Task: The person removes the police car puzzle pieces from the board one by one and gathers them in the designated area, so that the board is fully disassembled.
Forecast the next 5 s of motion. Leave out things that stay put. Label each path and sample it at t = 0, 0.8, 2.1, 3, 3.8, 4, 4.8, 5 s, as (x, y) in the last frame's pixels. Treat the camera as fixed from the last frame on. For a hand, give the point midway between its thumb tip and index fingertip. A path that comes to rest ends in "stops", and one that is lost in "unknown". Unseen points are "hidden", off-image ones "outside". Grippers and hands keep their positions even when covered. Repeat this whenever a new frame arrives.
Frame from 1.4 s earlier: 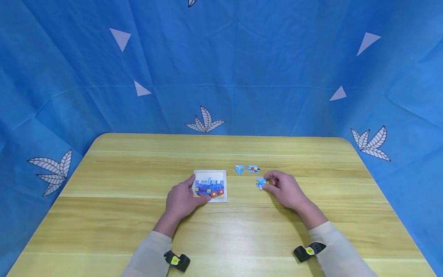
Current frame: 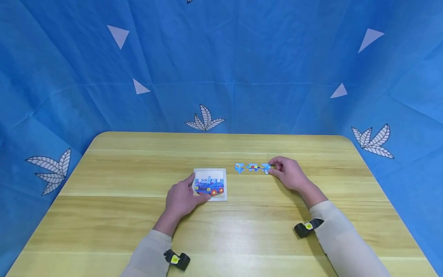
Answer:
right hand: (269, 167) (268, 169) (238, 178) (211, 179) (205, 183) stops

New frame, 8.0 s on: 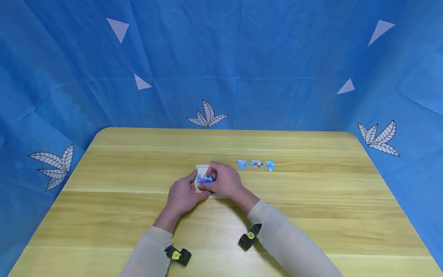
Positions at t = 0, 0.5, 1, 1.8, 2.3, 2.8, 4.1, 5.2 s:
blue car-front puzzle piece: (204, 179) (204, 180) (203, 181) (202, 181) (203, 180) (203, 179) (234, 177) (243, 175)
right hand: (206, 181) (206, 182) (206, 181) (206, 180) (206, 180) (207, 179) (236, 178) (246, 176)

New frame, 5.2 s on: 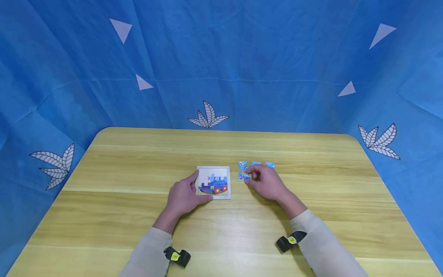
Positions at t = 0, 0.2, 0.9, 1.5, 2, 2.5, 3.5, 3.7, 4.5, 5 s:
right hand: (246, 177) (246, 177) (234, 180) (216, 181) stops

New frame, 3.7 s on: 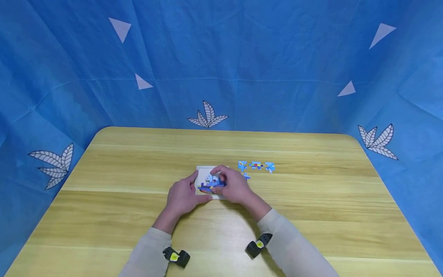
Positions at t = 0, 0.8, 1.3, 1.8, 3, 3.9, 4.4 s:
blue car-windshield puzzle piece: (211, 181) (212, 181) (211, 182) (216, 182) (243, 181) (257, 178) (257, 177)
right hand: (213, 182) (214, 183) (215, 183) (219, 184) (246, 182) (260, 178) (260, 178)

